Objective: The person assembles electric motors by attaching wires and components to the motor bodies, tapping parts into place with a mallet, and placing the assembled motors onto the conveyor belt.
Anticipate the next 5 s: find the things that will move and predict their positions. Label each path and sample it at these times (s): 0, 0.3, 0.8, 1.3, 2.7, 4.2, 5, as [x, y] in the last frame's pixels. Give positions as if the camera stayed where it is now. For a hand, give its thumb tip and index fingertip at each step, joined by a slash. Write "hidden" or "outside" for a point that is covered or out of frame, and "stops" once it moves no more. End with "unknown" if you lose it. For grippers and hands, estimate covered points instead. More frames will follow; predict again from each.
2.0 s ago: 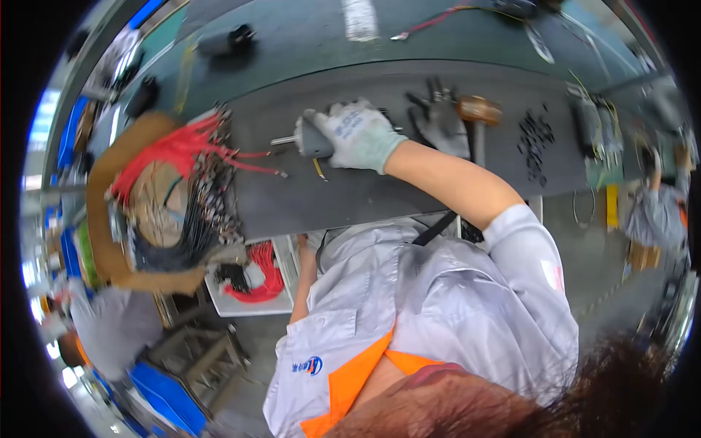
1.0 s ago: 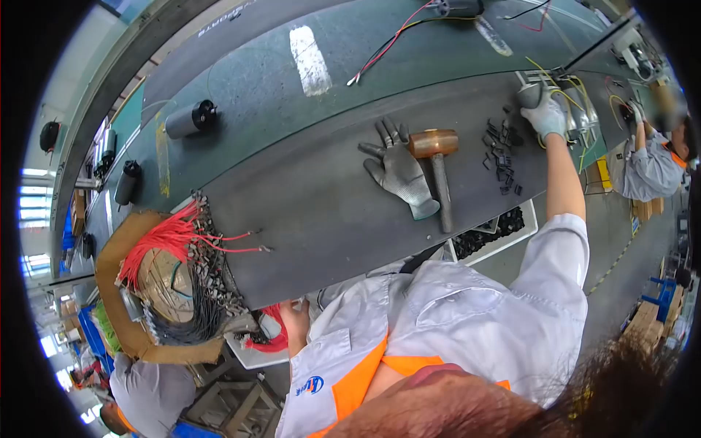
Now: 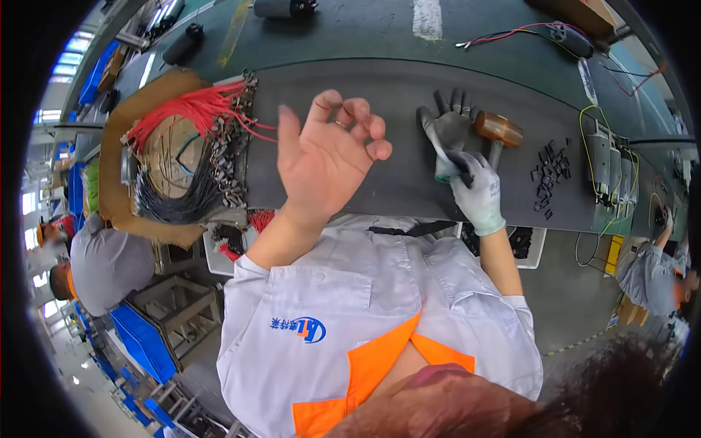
grey and white work glove: [448, 131] [435, 132] [433, 132] [426, 129] [417, 134] [417, 143] [407, 157]
left hand: [275, 108]/[333, 96] [194, 145]/[272, 71] [141, 300]/[194, 243] [122, 233]/[156, 192] [150, 178]/[190, 150] [154, 217]/[191, 190] [381, 192]/[380, 176]
right hand: [455, 175]/[453, 152] [432, 180]/[426, 160] [425, 178]/[416, 158] [414, 173]/[406, 154] [403, 177]/[397, 157] [411, 191]/[405, 167] [399, 192]/[403, 178]

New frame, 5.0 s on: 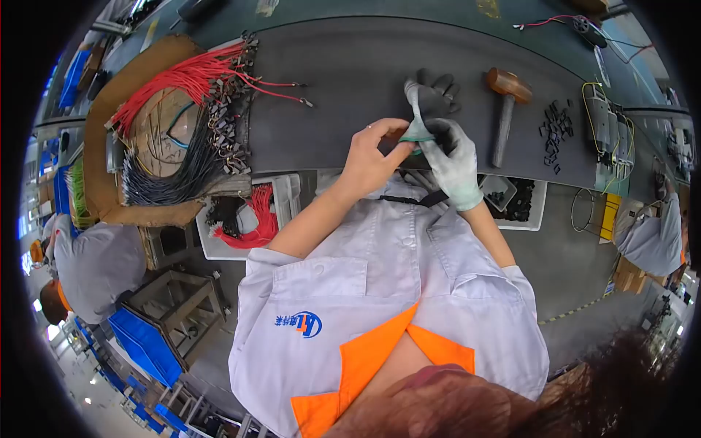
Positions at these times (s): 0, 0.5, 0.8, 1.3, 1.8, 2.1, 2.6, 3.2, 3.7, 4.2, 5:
grey and white work glove: [427, 106] [421, 71] [401, 52] [360, 48] [372, 52] [426, 55] [417, 74] [415, 78] [412, 78] [411, 78] [410, 68]
left hand: [405, 141]/[401, 124] [387, 81]/[395, 73] [366, 70]/[379, 58] [357, 64]/[362, 52] [368, 57]/[373, 42] [355, 93]/[353, 39] [360, 114]/[352, 37] [362, 121]/[354, 35] [363, 123]/[336, 31] [354, 111]/[335, 35] [382, 102]/[381, 63]
right hand: [425, 139]/[427, 125] [414, 93]/[422, 83] [399, 82]/[402, 68] [381, 97]/[379, 88] [379, 86]/[383, 80] [451, 57]/[446, 58] [436, 82]/[432, 83] [433, 90]/[430, 89] [430, 93]/[428, 91] [430, 92]/[428, 90] [419, 90]/[425, 81]

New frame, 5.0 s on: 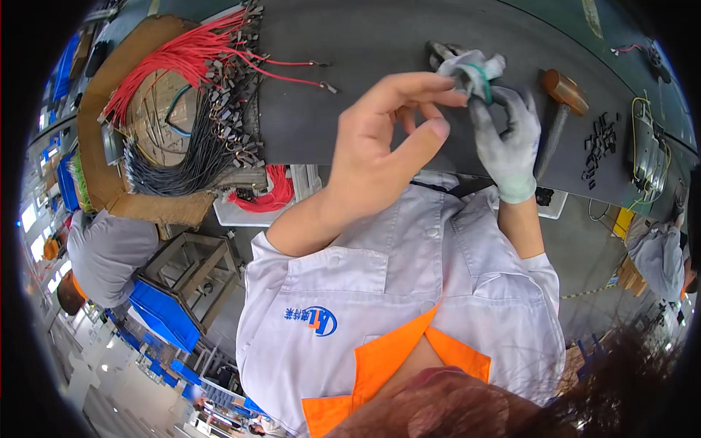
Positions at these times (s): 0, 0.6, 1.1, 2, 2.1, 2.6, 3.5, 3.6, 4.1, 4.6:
grey and white work glove: [469, 69] [463, 72] [449, 64] [403, 31] [410, 42] [413, 18] hidden hidden hidden hidden
left hand: [437, 132]/[441, 76] [432, 98]/[441, 93] [436, 90]/[430, 93] [426, 18]/outside [433, 17]/[441, 5] outside outside [463, 14]/outside [517, 41]/[538, 29] unknown
right hand: [476, 101]/[485, 90] [457, 97]/[465, 85] [456, 110]/[458, 95] [397, 124]/[416, 115] [398, 121]/[419, 113] [389, 115]/[410, 103] [419, 88]/[419, 76] [429, 63]/[432, 48] [460, 63]/[453, 50] [546, 155]/[567, 137]

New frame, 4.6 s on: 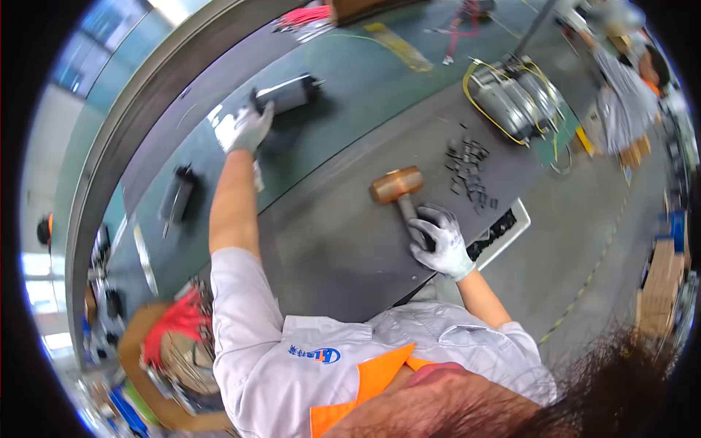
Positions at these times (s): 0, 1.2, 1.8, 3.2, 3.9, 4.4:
grey motor with yellow wire: [287, 95] [289, 311] [291, 310] [284, 298] stops
left hand: [272, 104]/[251, 92] [248, 339]/[230, 329] [212, 377]/[209, 375] [322, 281]/[319, 272] [310, 285]/[307, 278] [324, 296]/[319, 285]
right hand: [418, 248]/[417, 222] [301, 279]/[288, 262] [306, 268]/[301, 252] [351, 263]/[337, 254] [333, 276]/[323, 264] [346, 281]/[327, 279]

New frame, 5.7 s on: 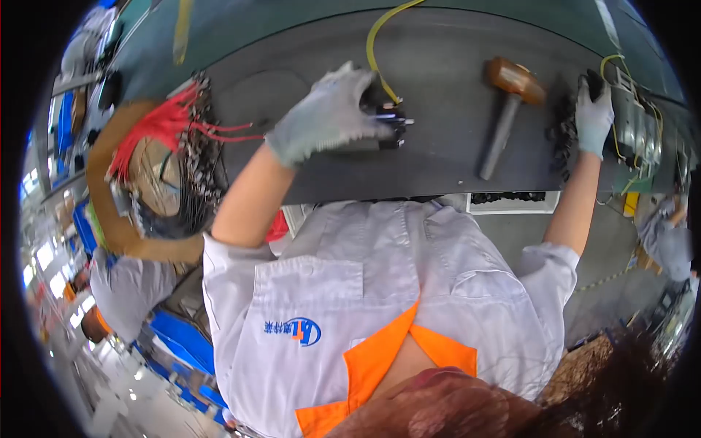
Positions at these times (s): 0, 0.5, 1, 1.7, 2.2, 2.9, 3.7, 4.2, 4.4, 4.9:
mallet with brown head: [512, 101] [512, 101] [512, 101] [512, 101] [463, 131] [490, 80] [504, 99] stops
grey motor with yellow wire: [356, 123] [357, 123] [353, 123] [344, 129] [350, 128] [362, 133] [345, 157] [365, 158] [355, 163] [351, 167]
black lead wire: [287, 73] [285, 86] [278, 87] [277, 107] [278, 103] [289, 162] [305, 227] [259, 155] [259, 164] [257, 175]
red lead wire: [232, 139] [232, 139] [232, 139] [232, 139] [232, 139] [232, 139] [252, 119] [292, 118] [292, 128] [290, 127]
left hand: [383, 121]/[379, 86] [388, 131]/[381, 93] [389, 131]/[377, 93] [364, 153]/[359, 141] [366, 140]/[360, 133] [370, 177]/[371, 171] [341, 143]/[339, 133] [391, 138]/[389, 125] [385, 165]/[385, 150] [373, 184]/[376, 176]
right hand: [581, 77]/[588, 71] [411, 129]/[415, 113] [410, 128]/[411, 120] [390, 138]/[395, 123] [447, 179]/[457, 164] [456, 109]/[462, 87] [380, 150]/[385, 124] [425, 143]/[420, 122] [416, 164]/[411, 144] [407, 190]/[396, 174]

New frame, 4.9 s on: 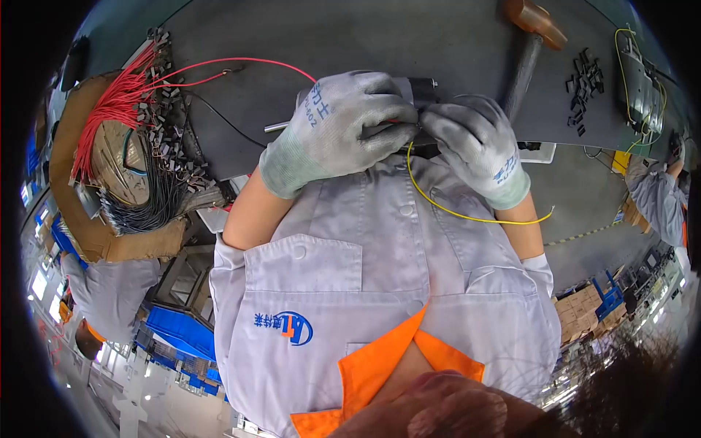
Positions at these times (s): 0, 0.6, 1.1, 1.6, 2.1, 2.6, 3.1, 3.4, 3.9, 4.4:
mallet with brown head: [531, 44] [531, 44] [531, 44] [531, 44] [531, 44] [531, 44] [531, 54] [544, 109] [574, 64] [576, 63]
grey motor with yellow wire: [367, 109] [367, 111] [367, 117] [364, 115] [370, 114] [363, 113] [368, 98] [373, 96] [358, 51] hidden
black lead wire: [239, 131] [261, 149] [261, 145] [243, 148] [236, 153] [281, 164] [328, 177] [322, 178] hidden hidden
red lead wire: [279, 64] [287, 86] [288, 84] [256, 97] [262, 96] [266, 113] [255, 57] [255, 52] [261, 3] outside
left hand: [400, 130]/[404, 119] [427, 139]/[432, 125] [423, 131]/[427, 121] [417, 120]/[410, 70] [425, 124]/[418, 77] [391, 139]/[395, 116] [390, 87]/[391, 79] [388, 76]/[388, 68] [360, 76]/[376, 3] unknown
right hand: [437, 137]/[428, 118] [429, 138]/[434, 113] [570, 96]/[574, 81] [542, 102]/[549, 86] [445, 122]/[444, 112] [434, 131]/[441, 112] [513, 97]/[535, 77] [486, 144]/[486, 130] [540, 94]/[562, 81] [548, 95]/[570, 88]

